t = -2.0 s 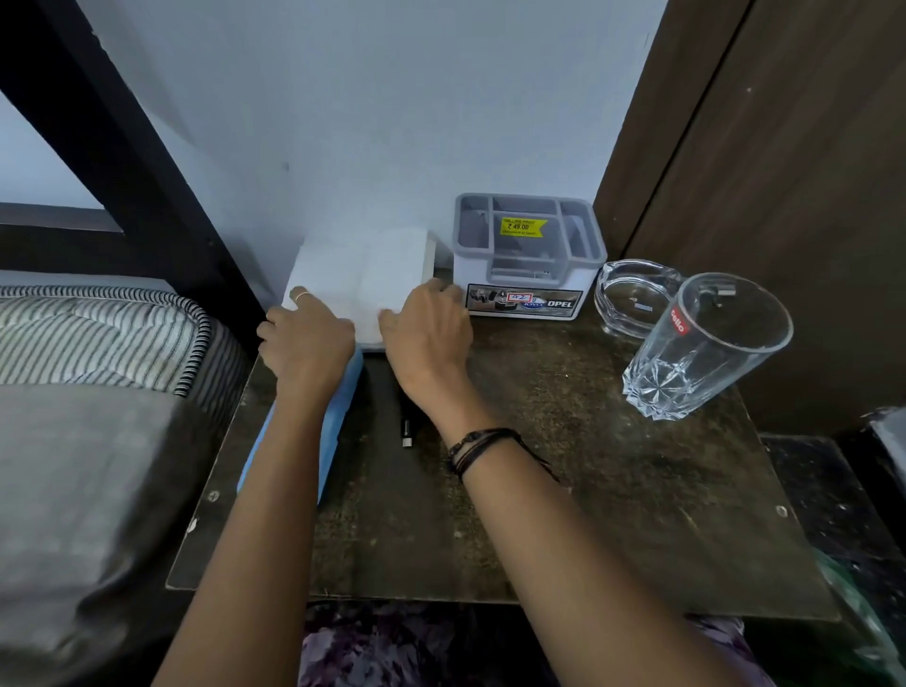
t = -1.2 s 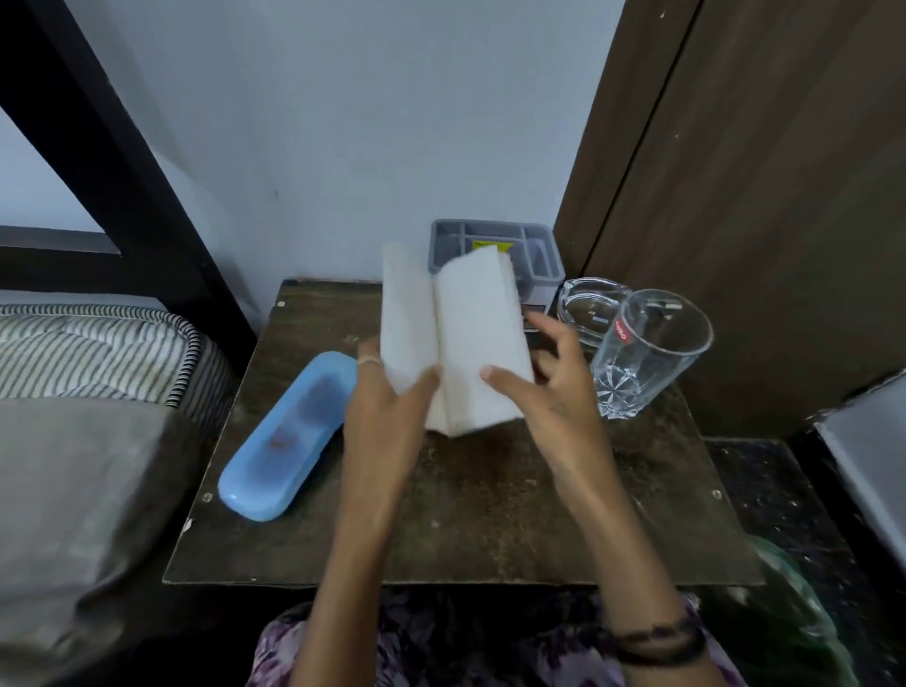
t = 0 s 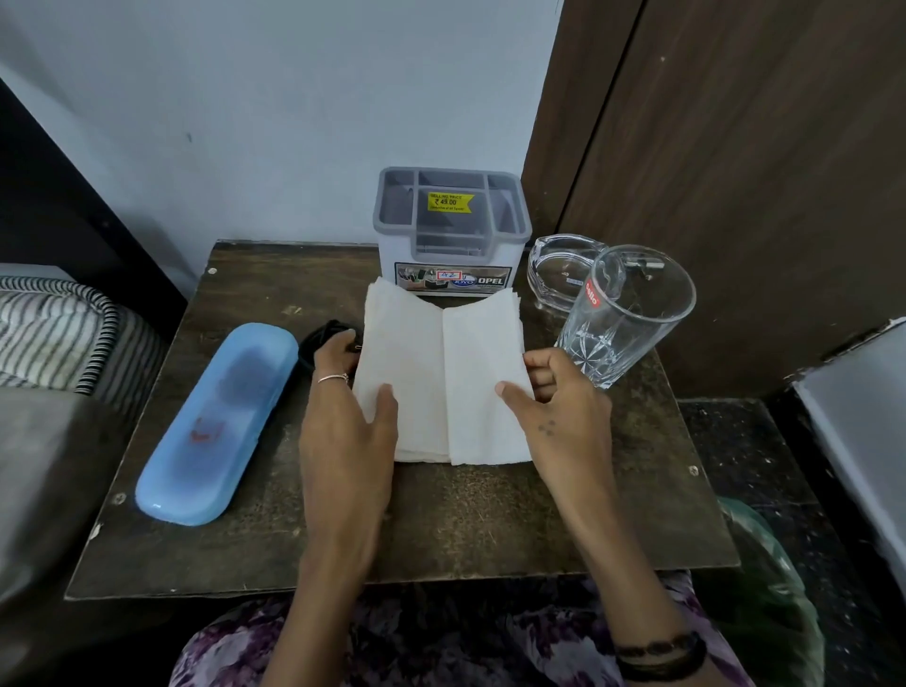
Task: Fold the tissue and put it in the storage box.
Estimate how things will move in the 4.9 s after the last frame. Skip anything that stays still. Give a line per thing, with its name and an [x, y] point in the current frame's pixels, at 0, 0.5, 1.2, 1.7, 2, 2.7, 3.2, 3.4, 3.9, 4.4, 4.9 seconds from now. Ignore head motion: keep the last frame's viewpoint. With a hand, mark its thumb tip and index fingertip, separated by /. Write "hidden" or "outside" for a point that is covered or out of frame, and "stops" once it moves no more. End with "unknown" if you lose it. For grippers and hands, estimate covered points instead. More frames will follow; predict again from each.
white paper tissues: [444, 375] [461, 375] [453, 354] [467, 374] [466, 375] [485, 365] [472, 383] [464, 387] [462, 383] [486, 364] [489, 340]
left hand: [386, 379]/[357, 328] [418, 406]/[428, 401] [428, 375]/[436, 354] [418, 385]/[419, 350] [412, 383]/[413, 351] [419, 351]/[363, 302] [386, 378]/[391, 357] [372, 376]/[376, 358] [391, 361]/[406, 380] [463, 389]/[439, 335] [446, 367]/[450, 348]
right hand: [500, 376]/[513, 357] [490, 381]/[492, 363] [471, 368]/[504, 329] [505, 360]/[512, 366] [494, 362]/[503, 350] [500, 367]/[485, 347] [507, 360]/[515, 333] [485, 359]/[524, 322] [486, 360]/[522, 323] [485, 367]/[499, 318] [464, 366]/[498, 300]

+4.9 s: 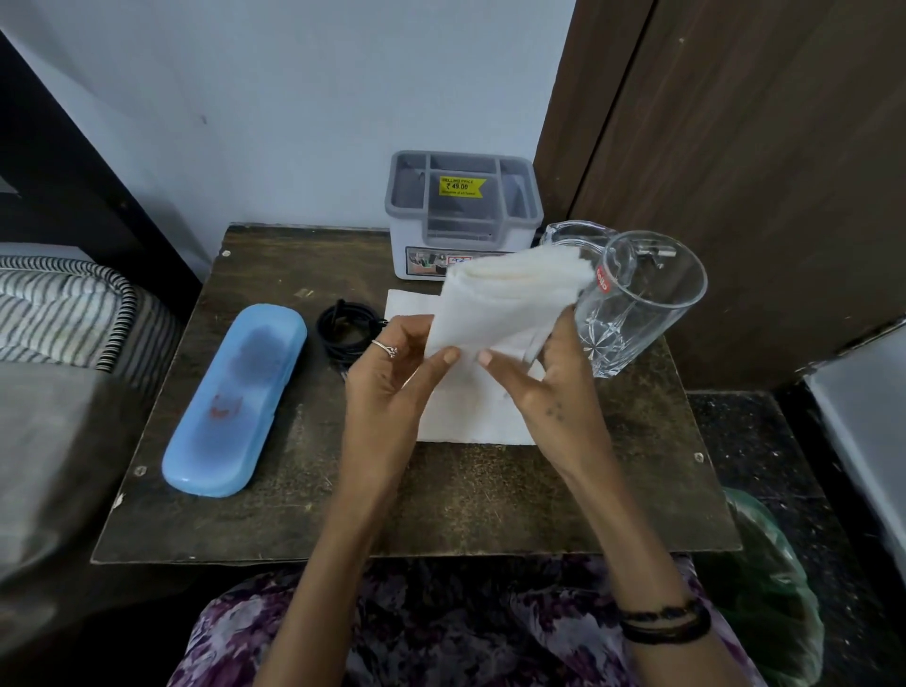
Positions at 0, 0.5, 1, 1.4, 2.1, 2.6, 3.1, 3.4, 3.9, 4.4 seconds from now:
white paper tissues: [498, 323] [479, 306] [488, 269] [481, 53] [468, 136] [469, 133] [465, 155] stops
white paper tissues: [467, 419] [467, 419] [467, 419] [467, 419] [467, 419] [467, 419] [467, 419] [467, 419] [467, 382] [519, 372]
left hand: [455, 350]/[460, 331] [449, 357]/[452, 338] [435, 326]/[443, 292] [444, 166]/[436, 125] [418, 194]/[420, 157] [427, 189]/[417, 142] [435, 185]/[424, 190] [421, 196]/[410, 165] [405, 417]/[379, 373] [514, 380]/[504, 356]
right hand: [473, 349]/[508, 284] [485, 352]/[480, 317] [491, 320]/[486, 311] [500, 145]/[502, 120] [495, 194]/[492, 168] [495, 201]/[498, 137] [482, 177]/[502, 176] [495, 176]/[512, 147] [502, 386]/[513, 351] [521, 395]/[541, 355]

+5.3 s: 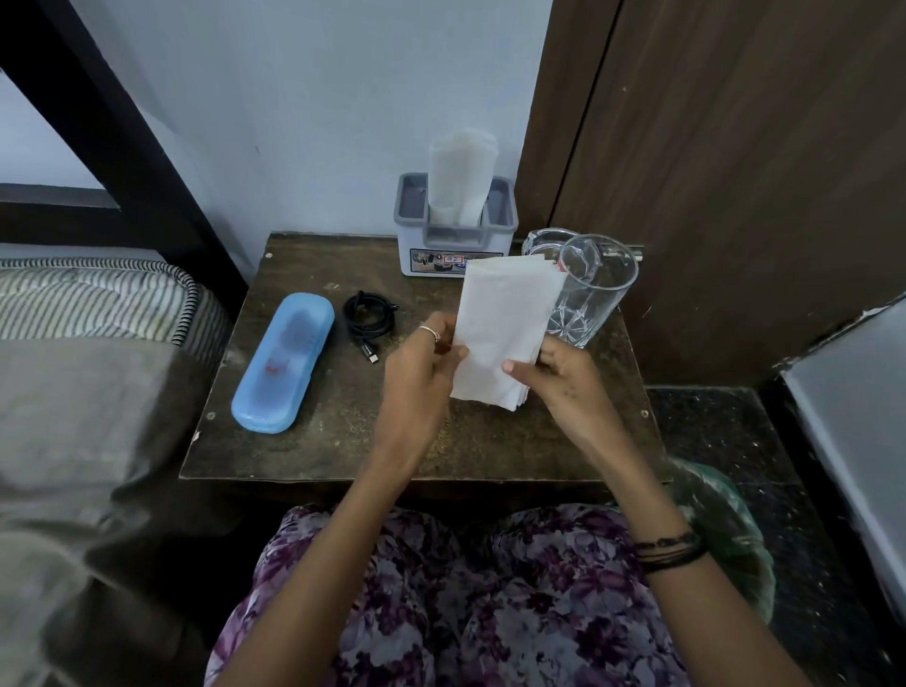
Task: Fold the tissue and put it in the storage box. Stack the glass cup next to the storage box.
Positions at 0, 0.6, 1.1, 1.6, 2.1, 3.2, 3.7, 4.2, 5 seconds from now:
white paper tissues: [501, 329] [474, 209] [460, 160] [454, 178] [459, 185] stops
clear drinking glass: [590, 289] [590, 289] [590, 289] [590, 289] [590, 289] [590, 289] [590, 287] [597, 199] [577, 211]
left hand: [460, 346]/[472, 330] [437, 269]/[436, 254] [429, 219]/[415, 166] [438, 214]/[413, 156] [448, 208]/[425, 197] [499, 329]/[500, 316] [582, 338]/[558, 282] [588, 249]/[558, 199] [570, 252]/[553, 214]
right hand: [505, 363]/[499, 335] [487, 264]/[486, 241] [473, 217]/[472, 178] [470, 228]/[471, 183] [479, 215]/[495, 218] [511, 315]/[512, 312] [556, 339]/[588, 302] [560, 248]/[598, 216] [551, 256]/[581, 228]

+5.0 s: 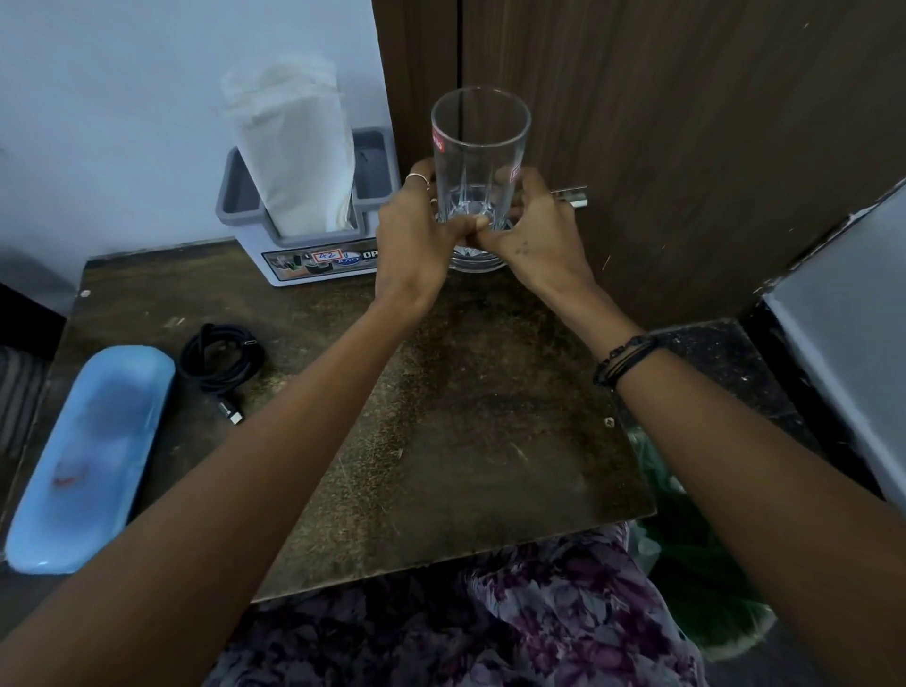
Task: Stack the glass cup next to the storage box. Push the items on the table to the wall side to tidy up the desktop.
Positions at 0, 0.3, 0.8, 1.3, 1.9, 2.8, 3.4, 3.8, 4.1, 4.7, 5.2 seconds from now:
clear drinking glass: [478, 159] [476, 163] [464, 172] stops
coiled black USB cable: [222, 358] [222, 358] [222, 358] [222, 358] [222, 358] [222, 358] [199, 354] [197, 278] [195, 254] stops
blue plastic case: [91, 456] [91, 456] [91, 456] [91, 456] [91, 456] [91, 456] [91, 456] [91, 456] [91, 456] [87, 439] [115, 316]
left hand: [483, 217]/[451, 168] [482, 221]/[451, 171] [459, 256]/[442, 230] [451, 271]/[437, 248] [450, 280]/[425, 239] [337, 315]/[264, 262] [234, 412]/[197, 377] [228, 333]/[192, 295] [215, 328]/[193, 277] [89, 486]/[67, 439] [108, 335]/[88, 294]
right hand: [460, 227]/[496, 180] [465, 226]/[492, 181] [457, 260]/[510, 204] [455, 260]/[512, 193] [453, 278]/[515, 207] [374, 303]/[369, 260] [249, 396]/[227, 355] [240, 315]/[216, 268] [246, 299]/[212, 247] [116, 535]/[84, 429] [129, 382]/[120, 293]

